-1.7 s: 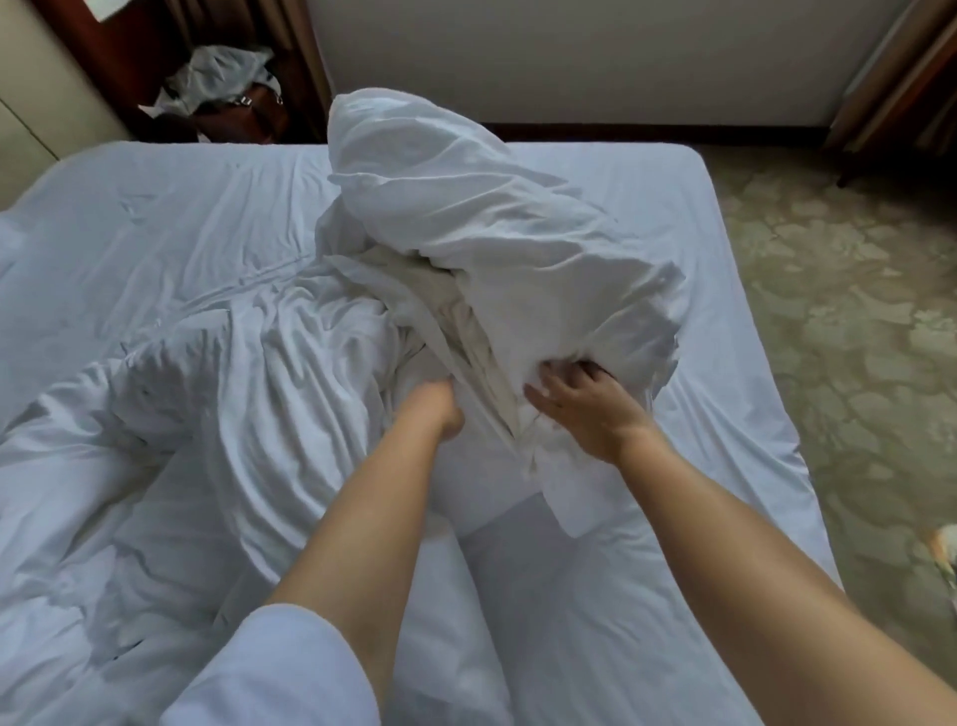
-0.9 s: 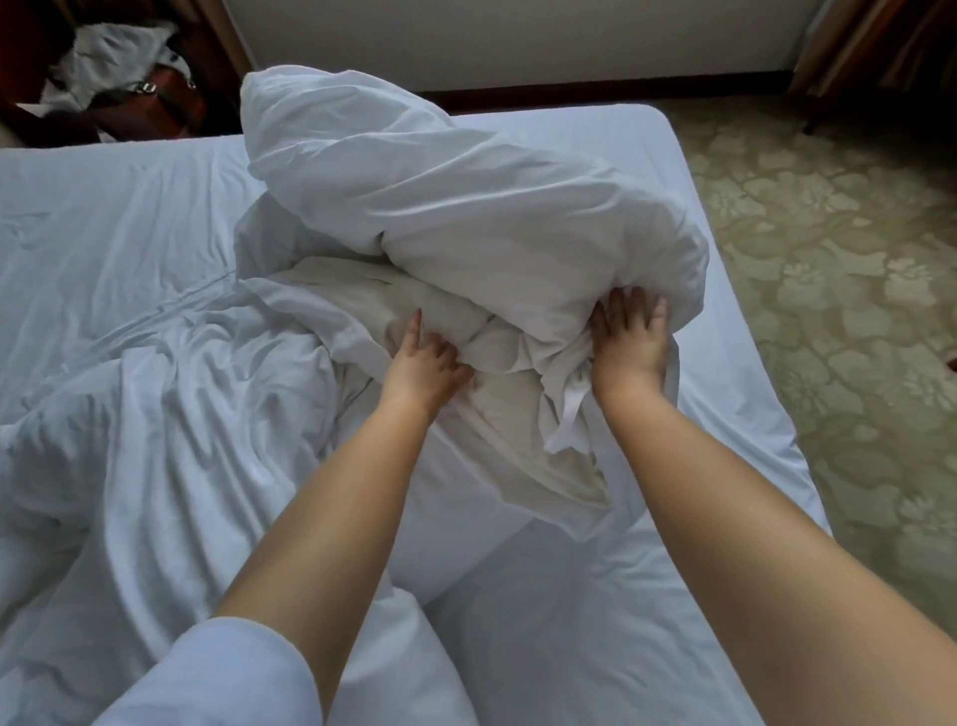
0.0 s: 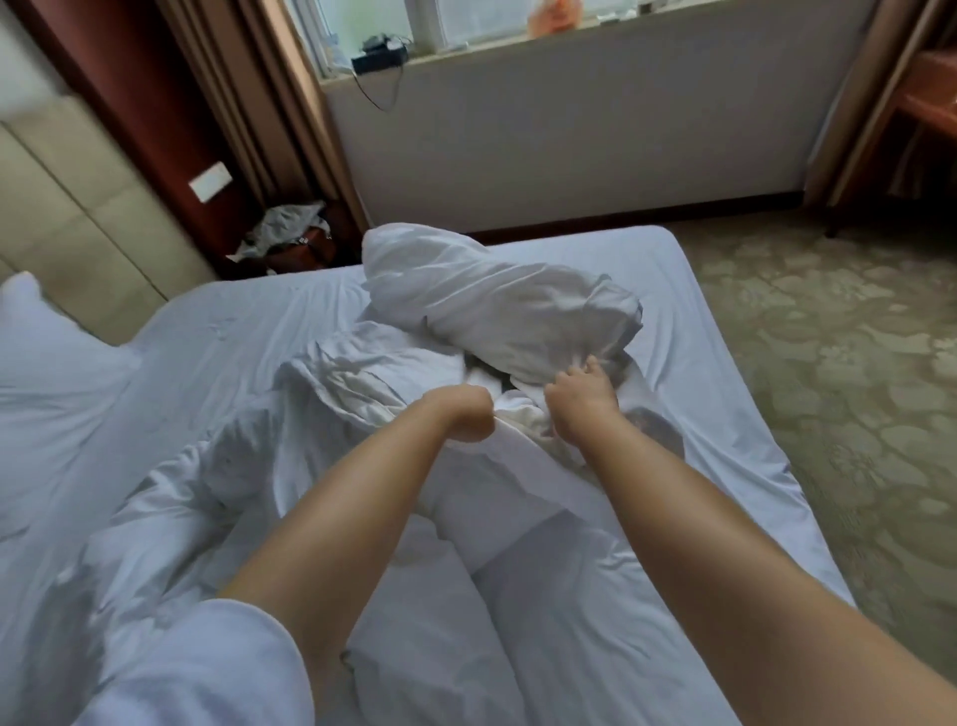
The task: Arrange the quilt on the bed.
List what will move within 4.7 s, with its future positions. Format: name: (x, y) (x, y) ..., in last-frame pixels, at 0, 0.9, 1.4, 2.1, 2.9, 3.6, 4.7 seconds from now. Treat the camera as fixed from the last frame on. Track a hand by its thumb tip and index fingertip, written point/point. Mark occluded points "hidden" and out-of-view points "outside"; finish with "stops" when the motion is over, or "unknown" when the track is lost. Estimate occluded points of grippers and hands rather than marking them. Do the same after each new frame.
white quilt: (381, 427) (323, 470) (331, 478) (482, 471) (489, 584) (479, 679) outside
left hand: (469, 417)/(470, 424) (403, 517)/(419, 423) (455, 457)/(439, 461) (576, 480)/(572, 467) (595, 506)/(582, 480) (650, 610)/(625, 560) outside
right hand: (553, 405)/(546, 387) (553, 463)/(547, 429) (492, 548)/(510, 475) (706, 505)/(667, 436) (763, 539)/(734, 470) (801, 614)/(764, 530) outside/(934, 525)

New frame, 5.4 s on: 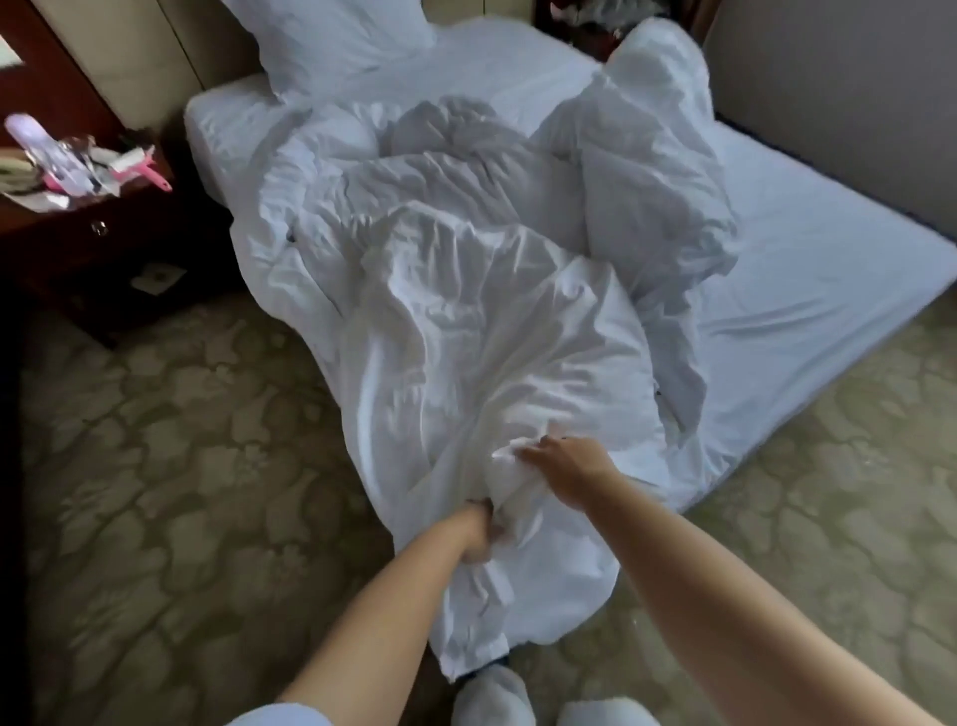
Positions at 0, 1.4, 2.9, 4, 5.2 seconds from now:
white quilt: (486, 284) (497, 303) (509, 307) (550, 285) (555, 288)
left hand: (491, 551)/(491, 501) (657, 493)/(634, 458) (675, 448)/(653, 403) (828, 309)/(833, 293) (854, 343)/(795, 319)
right hand: (539, 460)/(514, 444) (699, 497)/(676, 473) (723, 364)/(708, 366) (836, 275)/(812, 268) (931, 244)/(896, 237)

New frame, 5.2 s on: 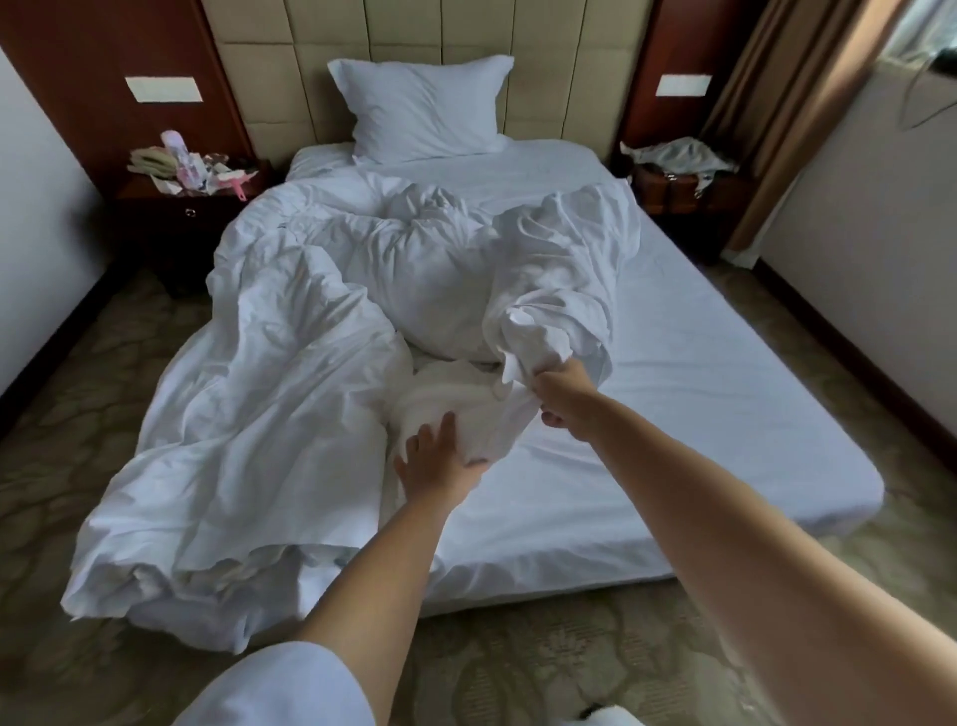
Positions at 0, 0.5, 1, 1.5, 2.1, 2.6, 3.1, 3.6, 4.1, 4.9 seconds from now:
white quilt: (366, 337) (382, 327) (415, 340) (427, 339) (432, 338) (418, 322) (429, 375) (429, 375) (429, 375) (508, 361)
left hand: (481, 458)/(447, 416) (557, 395)/(562, 385) (596, 411)/(563, 357) (620, 401)/(606, 372) (586, 394)/(582, 373) (521, 343)/(515, 331) (499, 489)/(517, 464) (594, 493)/(602, 473) (723, 464)/(717, 447) (764, 399)/(725, 368)
right hand: (539, 382)/(542, 371) (614, 397)/(583, 351) (696, 347)/(684, 332) (723, 379)/(709, 372) (639, 398)/(621, 379) (647, 343)/(631, 328) (627, 490)/(614, 475) (702, 495)/(678, 465) (791, 472)/(766, 446) (792, 420)/(773, 408)

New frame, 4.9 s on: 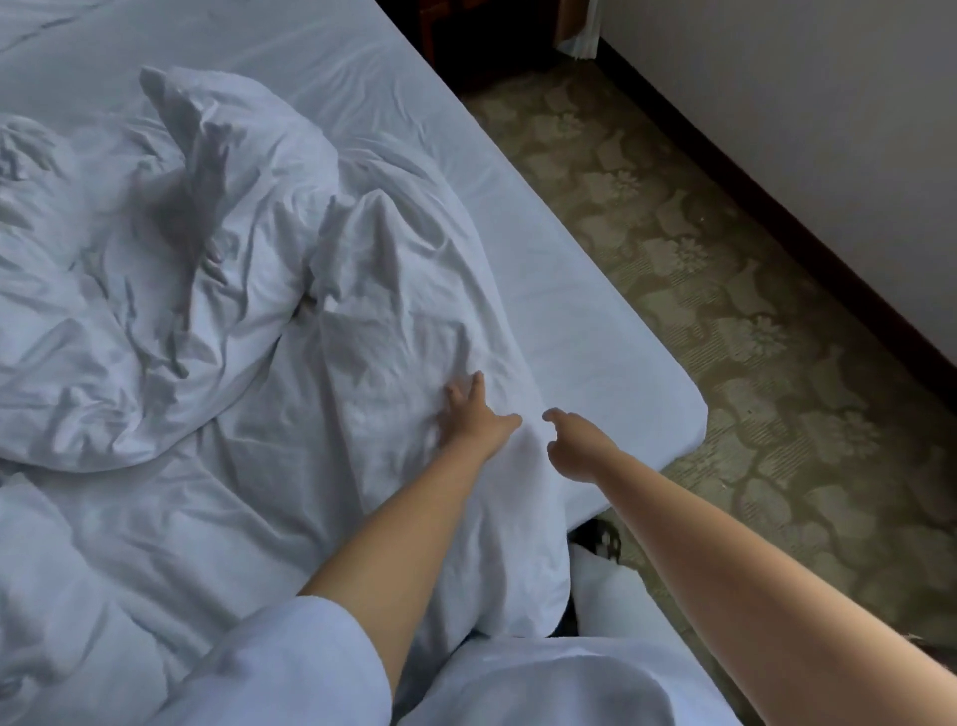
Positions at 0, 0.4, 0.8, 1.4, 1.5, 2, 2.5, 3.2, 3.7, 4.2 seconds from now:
white quilt: (254, 382) (270, 370) (253, 379) (143, 399) (148, 404) (153, 421) (135, 434) (231, 387) (288, 358) (306, 366)
left hand: (523, 418)/(476, 370) (505, 439)/(479, 368) (452, 415)/(452, 369) (269, 438)/(260, 392) (246, 442)/(229, 397) (291, 446)/(270, 408) (348, 333)/(355, 313) (463, 359)/(458, 344) (517, 363)/(500, 339) (499, 376)/(486, 353)
right hand: (561, 438)/(547, 408) (579, 425)/(565, 408) (545, 427)/(540, 414) (445, 426)/(452, 406) (426, 422)/(441, 406) (373, 398)/(391, 405) (367, 165)/(373, 165) (488, 402)/(480, 394) (564, 375)/(554, 354) (557, 357)/(592, 335)

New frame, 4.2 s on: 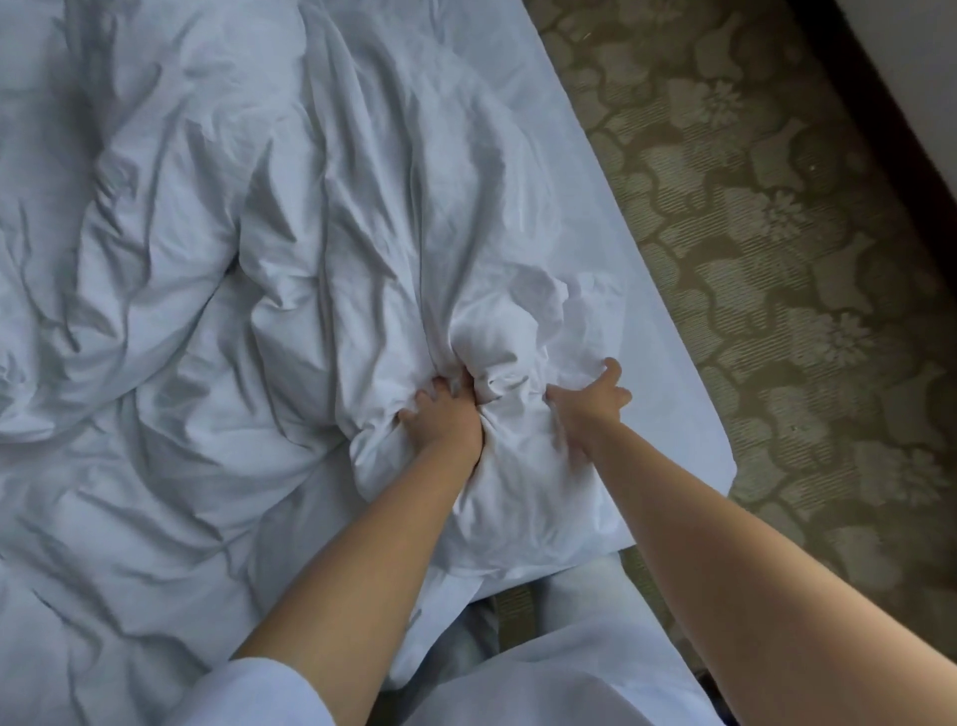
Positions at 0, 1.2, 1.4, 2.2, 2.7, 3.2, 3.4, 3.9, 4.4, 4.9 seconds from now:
white quilt: (262, 322) (352, 334) (418, 346) (492, 290) stops
left hand: (465, 404)/(457, 364) (951, 611)/(876, 363) outside/(953, 434) (741, 495)/(733, 452) (756, 393)/(757, 364) (733, 316)/(725, 289) (762, 308)/(739, 279) (728, 275)/(690, 245) (632, 150)/(591, 129) outside
right hand: (547, 389)/(603, 360) outside outside (947, 549)/(906, 513) (904, 470)/(879, 435) (875, 353)/(841, 332) (898, 289)/(852, 268) (868, 194)/(811, 193) (733, 62)/(683, 60) outside

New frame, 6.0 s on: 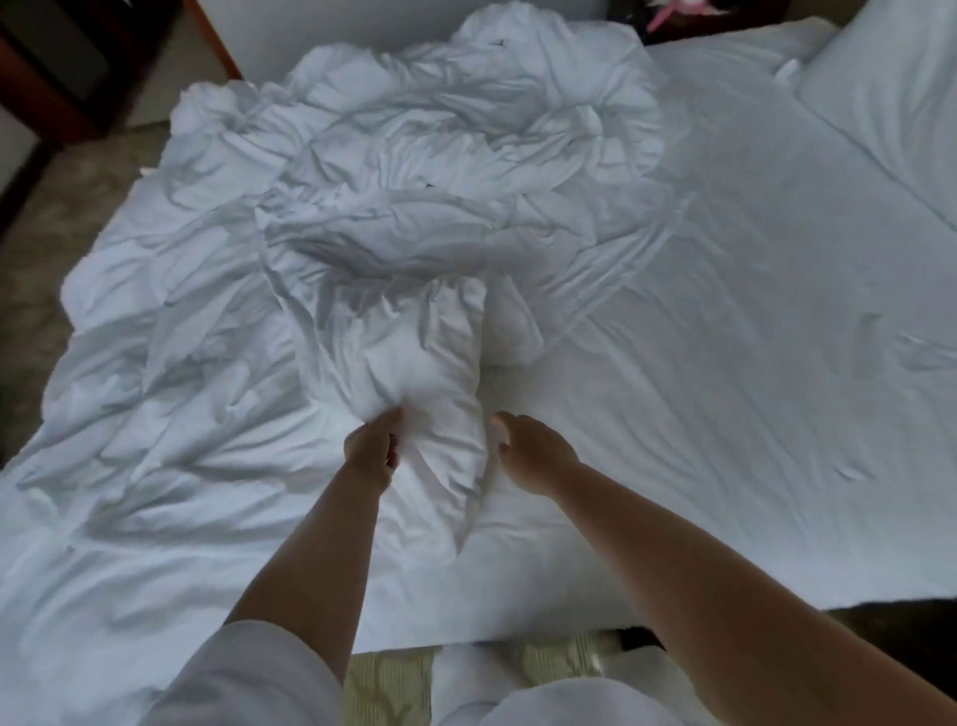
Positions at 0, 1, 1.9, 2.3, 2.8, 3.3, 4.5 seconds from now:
white quilt: (344, 292) (321, 325) (297, 330) (321, 350) (404, 355) (417, 375) (491, 368)
left hand: (405, 413)/(390, 424) (502, 512)/(485, 504) (386, 451)/(378, 453) (441, 558)/(422, 471) (539, 647)/(550, 585) (580, 668)/(576, 647) (701, 619)/(667, 576)
right hand: (506, 436)/(497, 414) (462, 436)/(469, 397) (457, 454)/(456, 436) (499, 447)/(486, 423) (636, 535)/(624, 527) (707, 609)/(685, 595) (800, 655)/(752, 573)

